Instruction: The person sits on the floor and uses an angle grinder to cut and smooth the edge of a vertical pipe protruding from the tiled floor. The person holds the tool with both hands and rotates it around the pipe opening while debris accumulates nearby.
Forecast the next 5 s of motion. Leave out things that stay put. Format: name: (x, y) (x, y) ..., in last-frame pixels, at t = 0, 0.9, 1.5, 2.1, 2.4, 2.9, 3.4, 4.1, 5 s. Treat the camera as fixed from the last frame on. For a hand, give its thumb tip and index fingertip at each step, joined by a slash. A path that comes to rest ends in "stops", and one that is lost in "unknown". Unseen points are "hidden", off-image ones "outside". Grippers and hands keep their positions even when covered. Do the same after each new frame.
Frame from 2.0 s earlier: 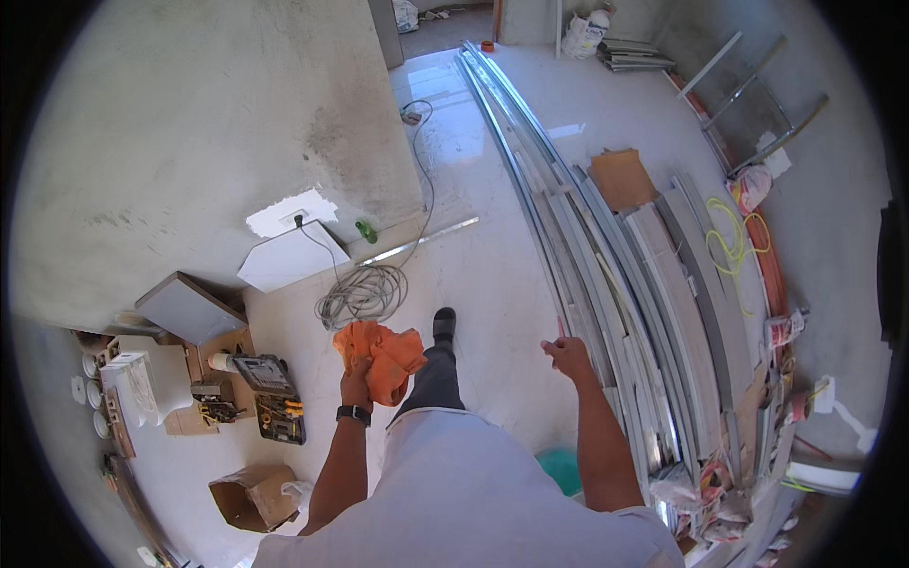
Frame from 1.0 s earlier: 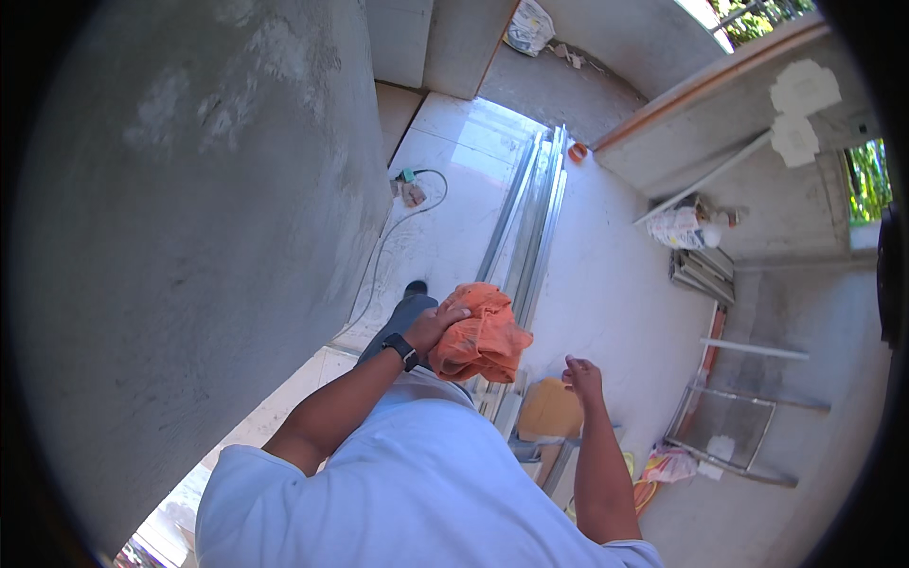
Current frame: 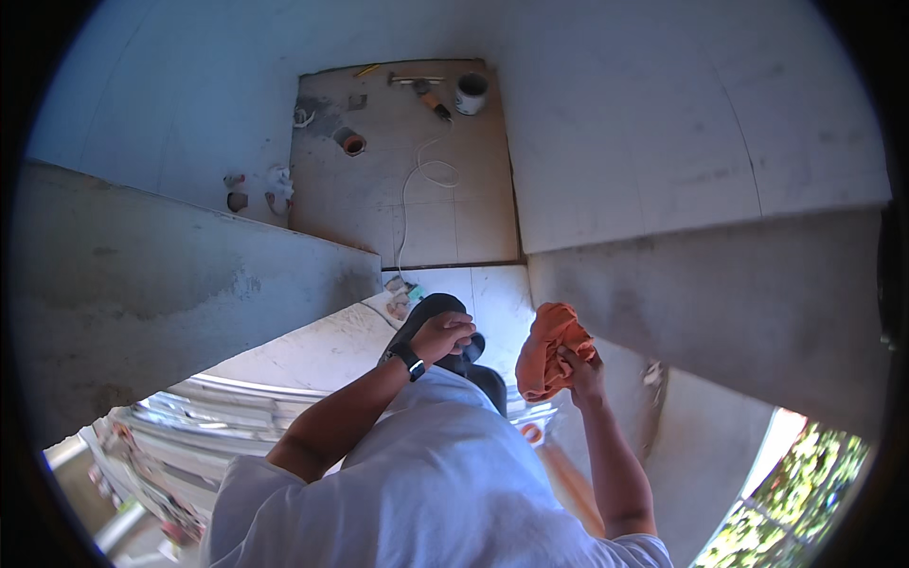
orange cloth rag: (552, 349) (373, 170) (354, 104) (352, 140) (354, 144) (345, 142) (346, 140) hidden hidden
left hand: (470, 327)/(470, 321) (341, 174)/(362, 177) (347, 123)/(362, 121) (349, 150)/(352, 154) (357, 147)/(349, 149) (353, 148)/(349, 154) (359, 147)/(351, 143) (354, 147)/(351, 145) (336, 161)/(336, 159)
right hand: (560, 348)/(567, 338) (373, 141)/(393, 139) (346, 92)/(348, 102) (350, 142)/(355, 135) (354, 146)/(357, 144) (352, 141)/(352, 140) (357, 143)/(359, 140) (359, 147)/(357, 145) (357, 155)/(359, 156)

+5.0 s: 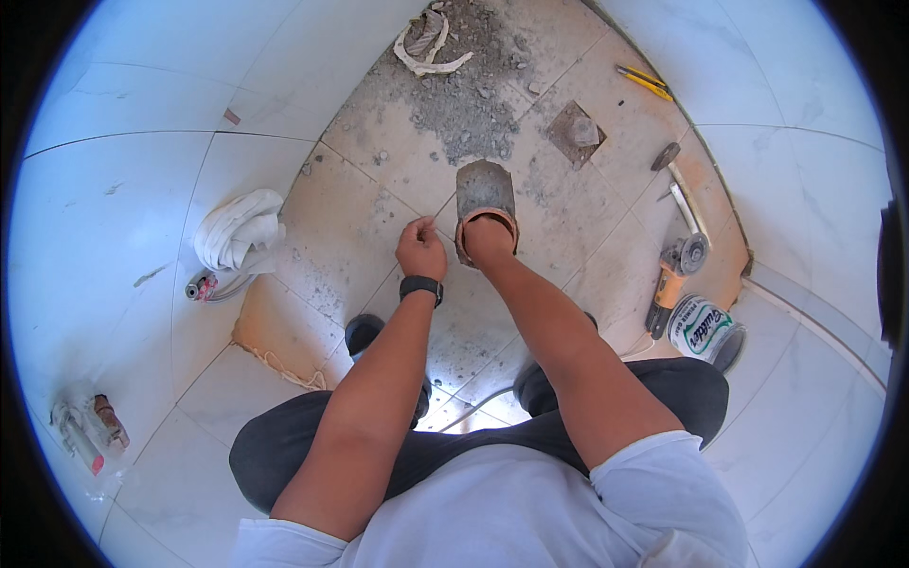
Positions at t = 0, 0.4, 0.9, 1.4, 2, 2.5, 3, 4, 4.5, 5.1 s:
left hand: (424, 230)/(427, 220) (419, 224)/(419, 218) (409, 223)/(409, 216) (429, 207)/(431, 202) (409, 204)/(412, 196) (432, 176)/(434, 165) (480, 120)/(468, 130) (518, 225)/(484, 221) (517, 145)/(502, 131) (531, 320)/(517, 330)
right hand: (474, 240)/(475, 241) (483, 243)/(483, 243) (486, 239)/(486, 237) (477, 231)/(478, 227) (475, 232)/(475, 231) (587, 232)/(581, 221) (571, 401)/(572, 404) (563, 426)/(567, 429) (673, 338)/(685, 331) (645, 293)/(659, 296)

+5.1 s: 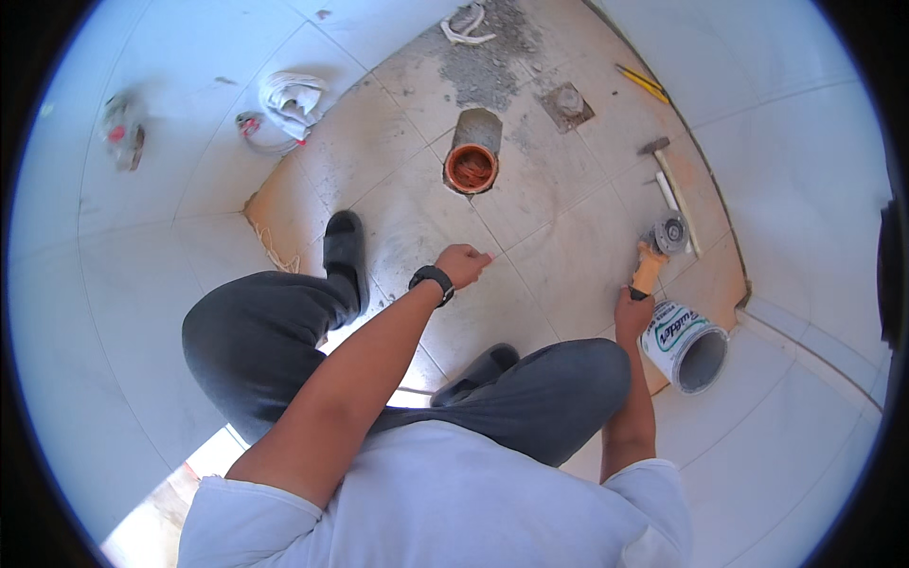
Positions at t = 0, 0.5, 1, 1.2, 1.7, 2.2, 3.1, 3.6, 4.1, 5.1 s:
orange angle grinder: (650, 264) (529, 217) (487, 180) (477, 182) (493, 186) (489, 185) (479, 189) stops
left hand: (493, 254)/(480, 266) (553, 222)/(552, 219) (512, 188)/(505, 176) (507, 192)/(496, 181) (516, 202)/(491, 188) (514, 203)/(489, 190) (506, 206)/(480, 196) (504, 207)/(479, 196) stops
right hand: (623, 288)/(639, 298) (533, 282)/(545, 263) (471, 243)/(486, 230) (467, 247)/(481, 236) (489, 225)/(505, 221) (496, 223)/(506, 222) (488, 228)/(499, 229) (490, 228)/(500, 229) (486, 227)/(496, 228) (484, 221)/(494, 225)

